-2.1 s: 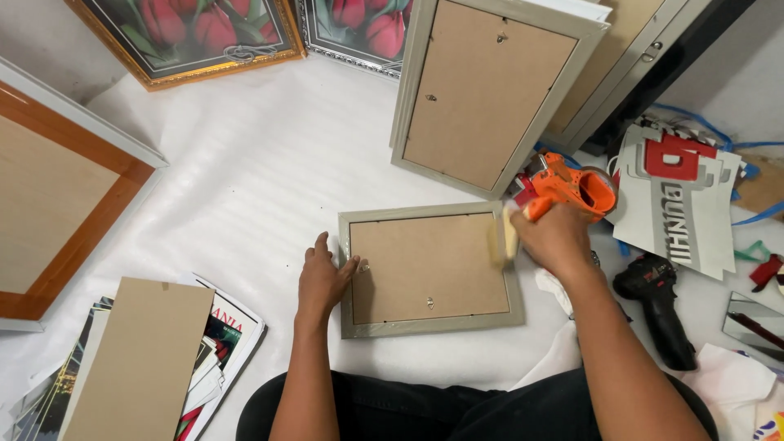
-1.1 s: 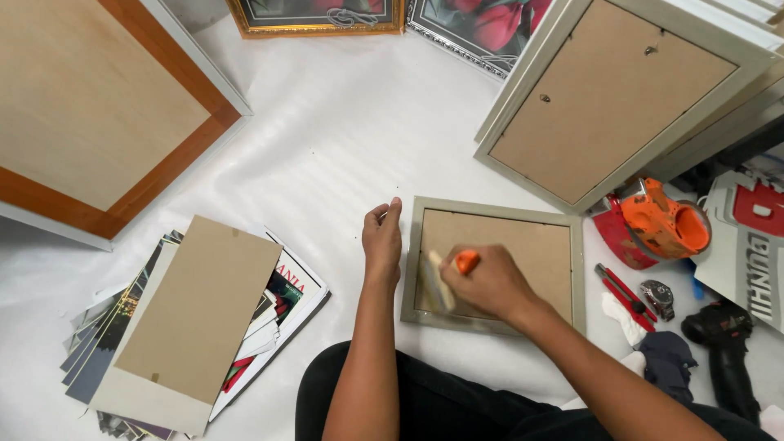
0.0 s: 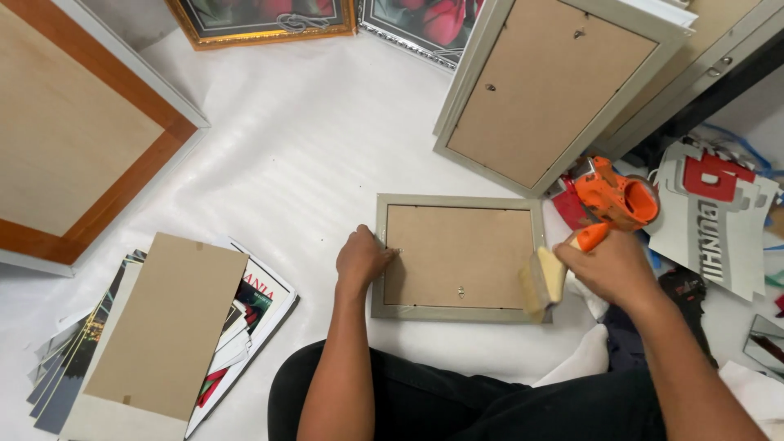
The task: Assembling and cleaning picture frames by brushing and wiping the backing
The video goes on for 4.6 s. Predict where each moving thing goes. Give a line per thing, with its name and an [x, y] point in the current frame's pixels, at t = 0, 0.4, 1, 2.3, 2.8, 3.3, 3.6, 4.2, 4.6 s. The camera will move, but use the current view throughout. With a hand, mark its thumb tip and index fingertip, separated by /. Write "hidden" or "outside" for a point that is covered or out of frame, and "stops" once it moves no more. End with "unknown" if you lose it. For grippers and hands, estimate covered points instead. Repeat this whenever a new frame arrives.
grey picture frame with brown backing: [459, 257] [474, 258] [476, 256] [463, 255] [467, 255] [469, 257] [464, 259] [460, 257] [458, 255]
paintbrush with orange-tipped handle: [557, 267] [546, 280] [536, 261] [460, 295] [496, 291] [515, 256] [480, 281] [424, 177] [415, 193]
left hand: [395, 253]/[372, 245] [394, 254]/[371, 245] [395, 253]/[372, 243] [388, 232]/[362, 219] [384, 228]/[372, 226] [382, 225]/[366, 219] [373, 227]/[350, 217] [366, 247]/[368, 249] [368, 243]/[367, 244]
right hand: [564, 251]/[572, 260] [537, 262]/[541, 266] [528, 261]/[530, 269] [473, 285]/[467, 272] [502, 264]/[503, 266] [522, 236]/[522, 235] [481, 286]/[474, 261] [426, 191]/[414, 171] [419, 206]/[410, 187]

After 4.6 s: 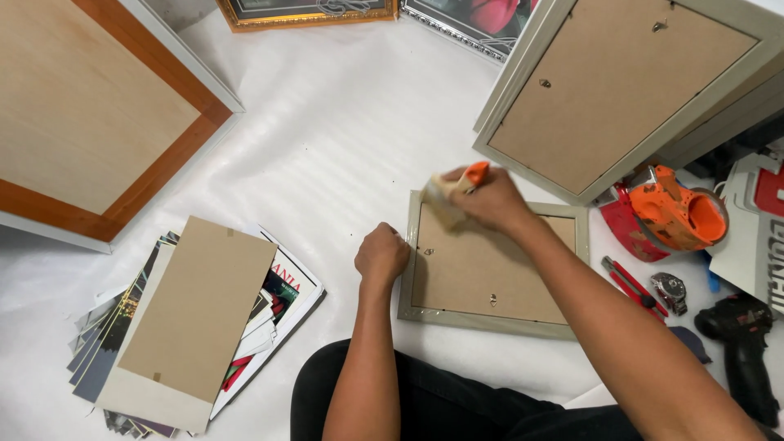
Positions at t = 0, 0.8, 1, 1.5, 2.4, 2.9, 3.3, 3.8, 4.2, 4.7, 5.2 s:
paintbrush with orange-tipped handle: [451, 194] [639, 309] [629, 310] [638, 313] [622, 318] stops
small white wiping tissue: hidden hidden hidden hidden hidden [641, 238] [482, 263] [464, 228] [462, 207] [460, 209] [574, 226]
left hand: [396, 240]/[394, 240] [423, 248]/[398, 245] [423, 246]/[400, 244] [418, 249]/[399, 245] [418, 250]/[393, 247] [425, 256]/[400, 249] stops
right hand: [454, 207]/[445, 185] [621, 279]/[618, 272] [600, 292]/[610, 270] [602, 275]/[609, 265] [638, 287]/[641, 280] [638, 253]/[640, 244] [478, 296]/[488, 267] [458, 261]/[474, 232] [446, 229]/[467, 202] [461, 238]/[462, 211] [589, 236]/[579, 231]

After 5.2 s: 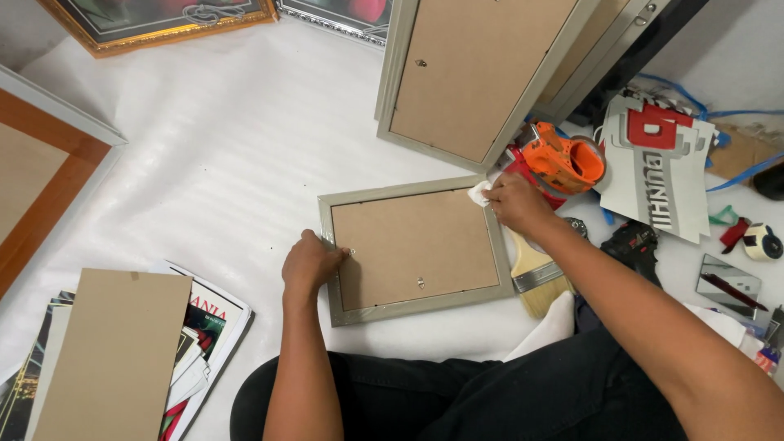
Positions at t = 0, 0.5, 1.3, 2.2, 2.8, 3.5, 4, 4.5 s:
grey picture frame with brown backing: [415, 250] [413, 242] [417, 245] [413, 244] [423, 248] [426, 241] [393, 215] [414, 242]
small white wiping tissue: [480, 194] [490, 280] [324, 258] [495, 253] [554, 204] stops
left hand: [346, 253]/[319, 250] [343, 249]/[318, 249] [316, 230]/[302, 231] [337, 246]/[316, 249] [352, 253]/[330, 265] [327, 247]/[318, 252] [292, 198]/[279, 195] [327, 189]/[311, 171]
right hand: [495, 201]/[486, 197] [502, 287]/[503, 293] [343, 275]/[346, 276] [514, 254]/[498, 252] [489, 241]/[507, 227] [488, 221]/[500, 213] [473, 226]/[475, 207] [475, 311]/[482, 314]

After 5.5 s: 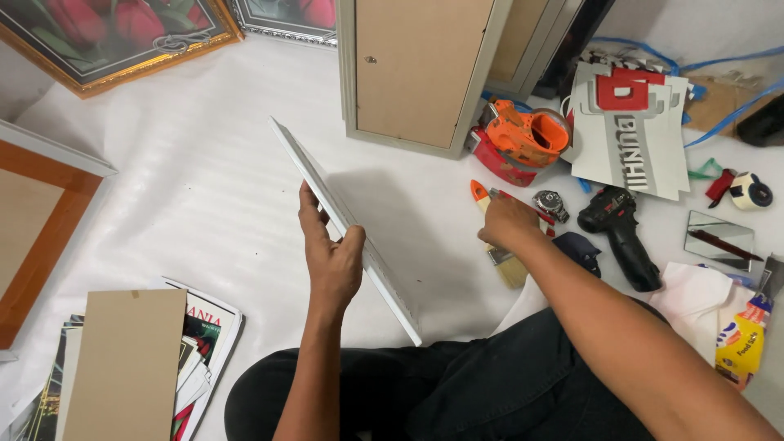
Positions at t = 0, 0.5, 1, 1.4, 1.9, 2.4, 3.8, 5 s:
paintbrush with orange-tipped handle: [500, 247] [505, 246] [497, 217] [444, 262] [435, 237] [399, 154] [408, 244] [493, 215]
right hand: [489, 227]/[502, 216] [490, 218]/[502, 206] [477, 188]/[469, 189] [439, 239]/[431, 232] [435, 209]/[428, 204] [430, 140]/[422, 140] [445, 214]/[429, 208] [406, 230]/[401, 203]

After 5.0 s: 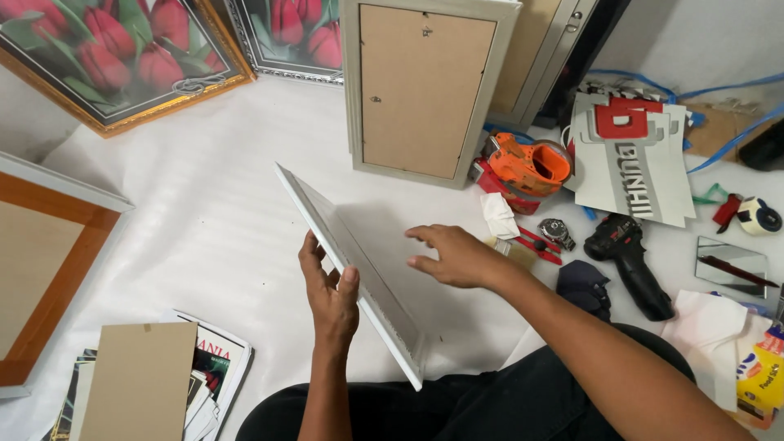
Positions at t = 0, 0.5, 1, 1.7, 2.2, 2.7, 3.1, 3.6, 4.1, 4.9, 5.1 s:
grey picture frame with brown backing: [356, 276] [392, 253] [415, 250] [407, 292] [392, 295] [357, 294] [364, 293] [387, 283] [399, 284] [404, 281] [405, 279]
left hand: [357, 268]/[320, 230] [391, 258]/[361, 217] [350, 251]/[307, 229] [315, 253]/[315, 264] [306, 267]/[305, 279] [271, 283]/[269, 293] [280, 281]/[276, 291] [304, 283]/[300, 289] [314, 286]/[307, 280] [333, 303]/[317, 313] [335, 302]/[318, 313]
right hand: [418, 263]/[412, 237] [406, 297]/[393, 243] [464, 257]/[436, 222] [441, 251]/[425, 242] [465, 236]/[482, 223] [438, 266]/[441, 252] [436, 262]/[444, 249] [459, 246]/[460, 229] [495, 242]/[510, 228] [504, 236]/[516, 208] [478, 247]/[498, 243]

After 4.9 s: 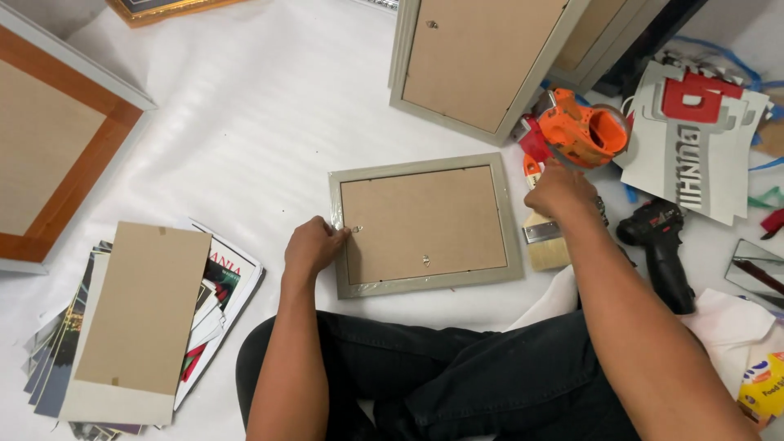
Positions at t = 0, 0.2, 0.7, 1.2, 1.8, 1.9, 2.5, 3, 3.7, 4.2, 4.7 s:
grey picture frame with brown backing: [424, 224] [425, 222] [420, 222] [418, 218] [424, 218] [425, 213] [416, 213] [420, 216] [420, 227] [418, 242] [422, 245]
paintbrush with orange-tipped handle: [543, 227] [543, 227] [543, 227] [543, 227] [543, 227] [543, 227] [543, 227] [543, 227] [543, 227] [540, 232] [342, 196]
left hand: [349, 232]/[330, 239] [351, 232]/[332, 239] [344, 229]/[329, 237] [342, 223]/[327, 233] [376, 256]/[354, 245] [389, 276]/[367, 260] [383, 272]/[363, 260] [380, 250]/[360, 250] [339, 221]/[319, 231] [333, 217]/[313, 224] [333, 216]/[318, 202]
right hand: [535, 199]/[554, 172] [507, 204]/[527, 205] [500, 213]/[517, 217] [502, 206]/[509, 207] [485, 236]/[500, 227] [479, 255]/[495, 245] [471, 256]/[483, 250] [484, 233]/[496, 234] [514, 236]/[518, 240] [528, 210]/[535, 204] [374, 185]/[370, 172]

